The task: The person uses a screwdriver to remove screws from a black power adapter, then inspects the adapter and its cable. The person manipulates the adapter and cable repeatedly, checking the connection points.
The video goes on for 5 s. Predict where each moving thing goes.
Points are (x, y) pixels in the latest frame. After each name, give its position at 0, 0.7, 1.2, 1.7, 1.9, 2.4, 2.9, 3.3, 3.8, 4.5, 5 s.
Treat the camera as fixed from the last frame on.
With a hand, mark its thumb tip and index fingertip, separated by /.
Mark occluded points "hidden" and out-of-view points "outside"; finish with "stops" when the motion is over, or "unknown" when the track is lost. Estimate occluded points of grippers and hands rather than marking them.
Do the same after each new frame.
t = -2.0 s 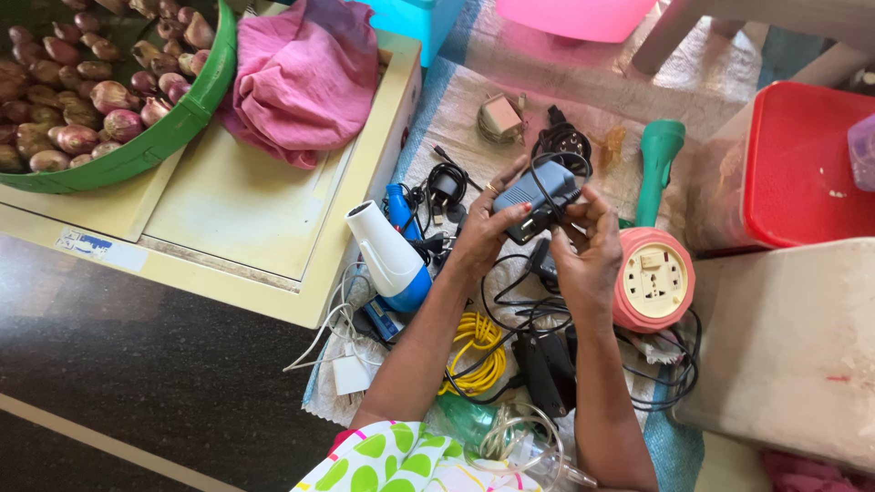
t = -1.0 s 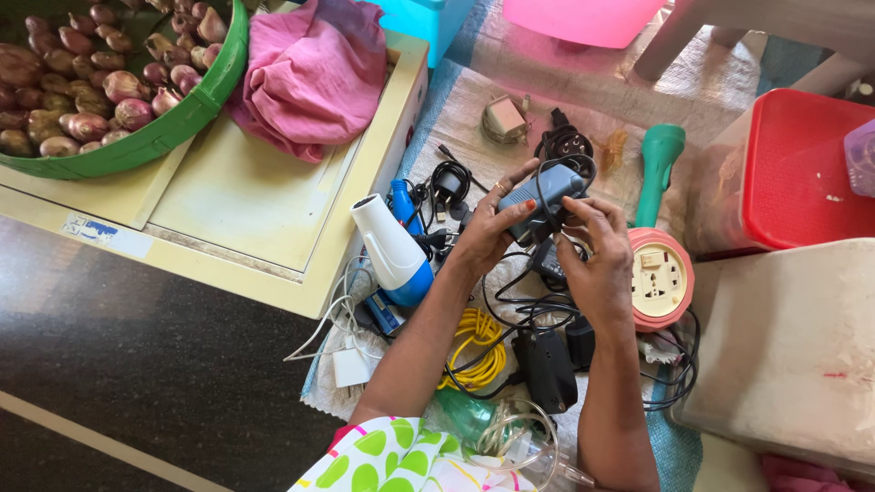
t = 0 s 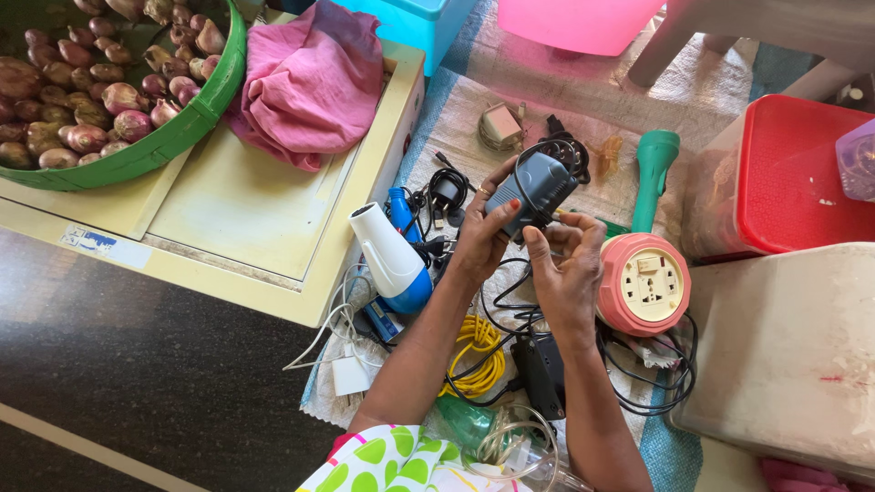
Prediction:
blue-grey power adapter with black cord and plug: (530, 194) (544, 207) (536, 200) (535, 206) (536, 205) (529, 202) (536, 212) (526, 205) (525, 202) (523, 201) (532, 206)
left hand: (517, 206)/(514, 163) (544, 237)/(536, 165) (537, 223)/(516, 166) (528, 216)/(514, 170) (520, 208)/(508, 171) (516, 199)/(501, 163) (526, 208)/(517, 163) (520, 200)/(502, 158) (528, 207)/(498, 155) (524, 212)/(498, 156) (527, 214)/(515, 162)
right hand: (528, 232)/(563, 217) (548, 246)/(592, 186) (539, 251)/(577, 198) (530, 254)/(560, 206) (526, 252)/(560, 217) (525, 244)/(560, 213) (547, 238)/(587, 192) (531, 248)/(566, 222) (533, 247)/(563, 229) (556, 241)/(561, 215) (557, 235)/(558, 216)

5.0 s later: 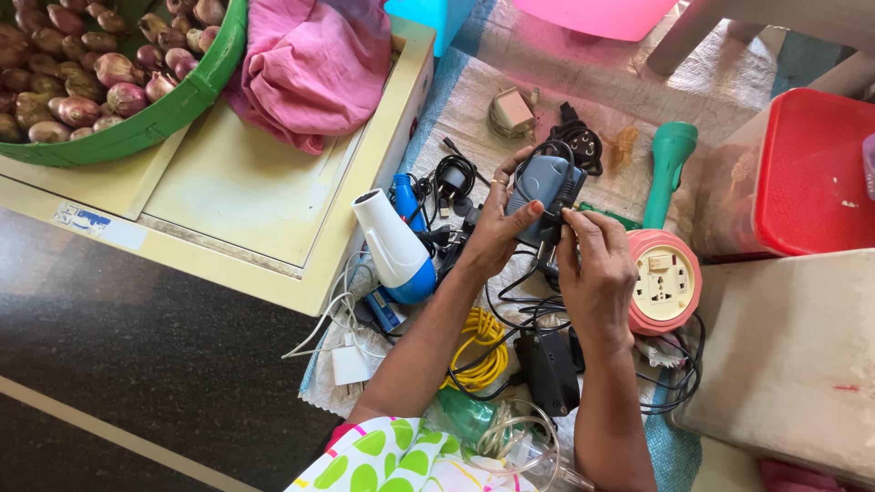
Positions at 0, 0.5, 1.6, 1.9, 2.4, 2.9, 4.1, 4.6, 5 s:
blue-grey power adapter with black cord and plug: (543, 198) (540, 198) (537, 201) (538, 204) (546, 205) (544, 200) (539, 201) (521, 192) (520, 191)
left hand: (538, 207)/(526, 151) (534, 195)/(524, 158) (546, 196)/(522, 156) (549, 198)/(524, 157) (545, 199)/(532, 160) (529, 193)/(522, 154) (517, 196)/(515, 154) (495, 186)/(497, 147) (480, 183)/(498, 147)
right hand: (568, 230)/(570, 210) (559, 227)/(562, 212) (558, 228)/(563, 212) (564, 227)/(568, 216) (573, 221)/(574, 210) (542, 249)/(585, 226) (526, 267)/(569, 251) (539, 268)/(543, 238) (601, 276)/(593, 253)

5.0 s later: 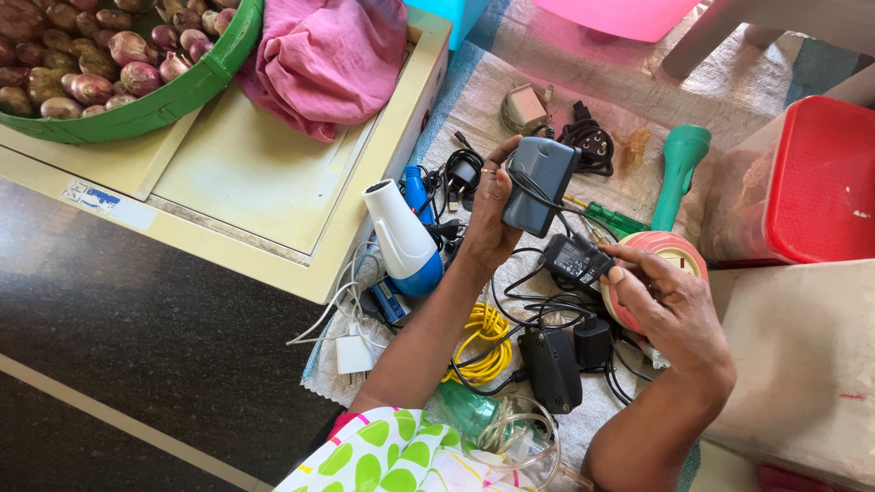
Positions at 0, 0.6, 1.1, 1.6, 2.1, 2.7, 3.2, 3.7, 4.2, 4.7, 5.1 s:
blue-grey power adapter with black cord and plug: (539, 186) (539, 194) (536, 201) (552, 209) (572, 202) (521, 184) (553, 203) (571, 222) (576, 241) (568, 213) (570, 219)
left hand: (499, 175)/(517, 141) (498, 184)/(520, 140) (512, 183)/(527, 147) (532, 202)/(544, 150) (550, 208)/(559, 173) (485, 167)/(532, 157) (523, 180)/(560, 187) (551, 198)/(566, 187) (553, 247)/(588, 193) (548, 225)/(563, 168) (546, 212)/(568, 182)
right hand: (617, 274)/(609, 251) (623, 286)/(626, 251) (572, 270)/(572, 239) (557, 245)/(570, 195) (557, 231)/(589, 200) (535, 251)/(541, 245) (567, 236)/(582, 207) (591, 233)/(602, 217) (603, 223)/(614, 206) (578, 244)/(589, 225) (580, 247)/(598, 215)

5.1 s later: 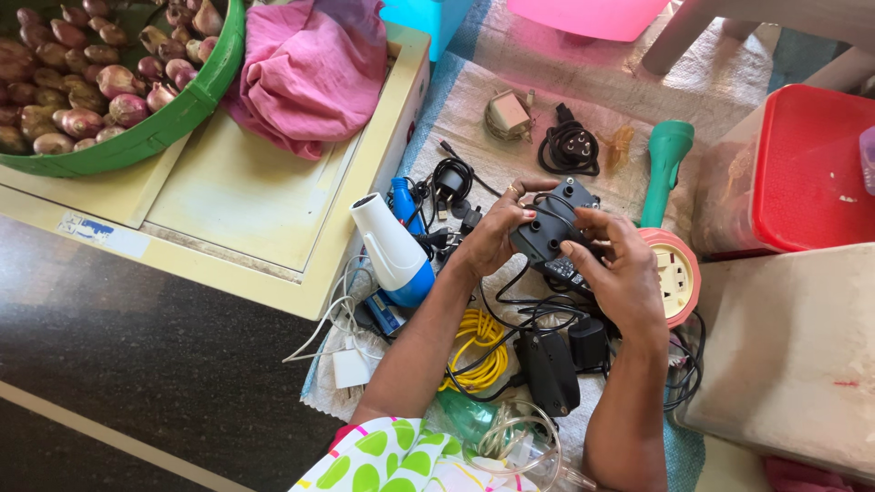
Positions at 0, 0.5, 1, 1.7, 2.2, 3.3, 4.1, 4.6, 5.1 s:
blue-grey power adapter with black cord and plug: (554, 220) (539, 204) (546, 203) (552, 228) (550, 237) (552, 245) (555, 217) (546, 216) (508, 179)
left hand: (530, 214)/(550, 183) (511, 191)/(530, 175) (515, 199)/(535, 174) (505, 182)/(561, 197) (509, 191)/(565, 218) (511, 192)/(561, 239) (549, 206)/(542, 166) (554, 217)/(529, 178) (483, 175)/(510, 170)
right hand: (564, 248)/(579, 214) (558, 257)/(578, 200) (591, 225)/(604, 199) (637, 228)/(634, 197) (642, 212)/(660, 202) (575, 219)/(586, 212) (577, 222)/(602, 182) (583, 214)/(603, 185) (593, 220)/(608, 190)

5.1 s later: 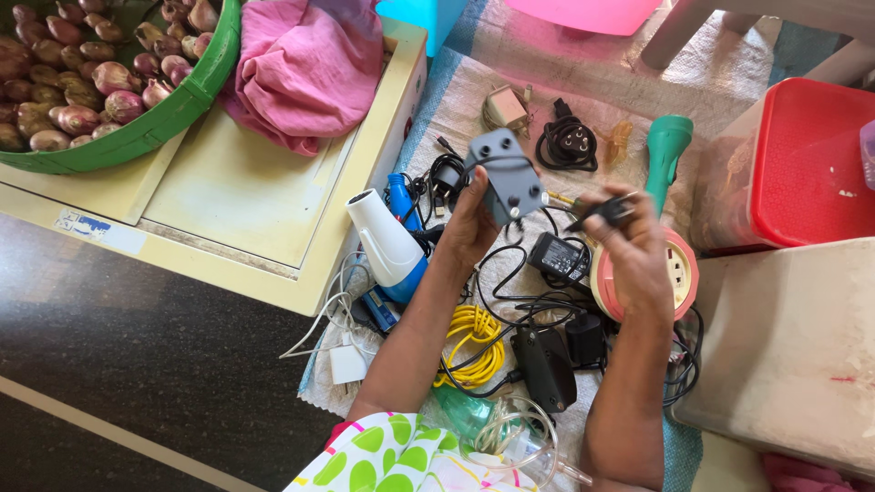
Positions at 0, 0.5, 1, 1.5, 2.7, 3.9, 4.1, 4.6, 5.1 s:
blue-grey power adapter with black cord and plug: (506, 176) (506, 178) (509, 181) (567, 220) (565, 197) (531, 175) (513, 156) (546, 182) (517, 169)
left hand: (481, 173)/(509, 168) (488, 177)/(501, 159) (522, 190)/(503, 159) (566, 247)/(556, 163) (543, 222)/(532, 153) (508, 195)/(495, 151) (508, 182)/(478, 138) (544, 213)/(507, 142) (521, 192)/(474, 133)
right hand: (591, 218)/(607, 187) (676, 224)/(689, 189) (710, 243)/(748, 215) (573, 249)/(612, 180) (576, 227)/(600, 178) (528, 229)/(529, 216) (524, 247)/(527, 232) (578, 242)/(579, 225) (562, 291)/(566, 243)

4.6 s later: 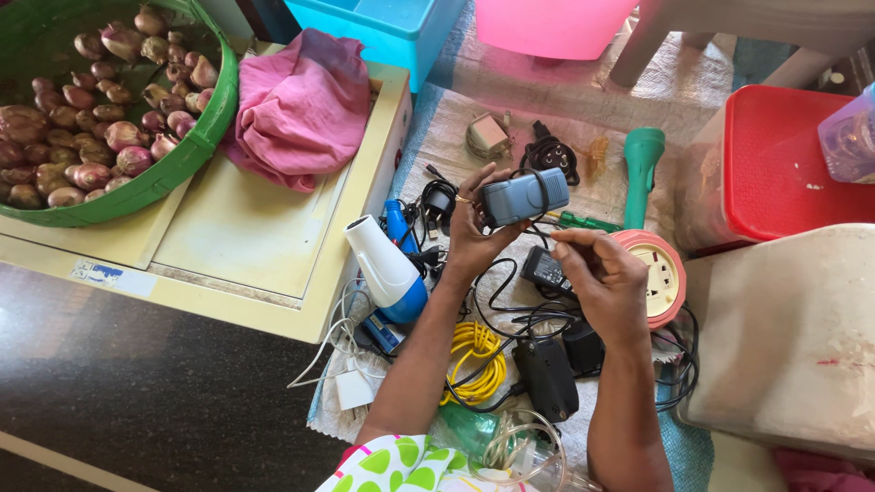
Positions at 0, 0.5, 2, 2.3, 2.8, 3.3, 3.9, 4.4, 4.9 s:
blue-grey power adapter with black cord and plug: (525, 197) (499, 188) (538, 257) (543, 258) (534, 272) (528, 281) (518, 263) (518, 259) (518, 248)
left hand: (528, 227)/(487, 164) (504, 208)/(457, 158) (530, 238)/(541, 226) (531, 235)/(539, 228) (526, 245)/(552, 232) (517, 247)/(545, 240) (511, 215)/(539, 221) (513, 211)/(537, 219) (502, 203)/(523, 209)
right hand: (559, 250)/(559, 234) (546, 294)/(545, 249) (614, 223)/(619, 223) (649, 213)/(619, 198) (593, 228)/(610, 183) (592, 219)/(606, 190) (557, 227)/(561, 208) (549, 238)/(557, 212) (538, 249)/(549, 208)

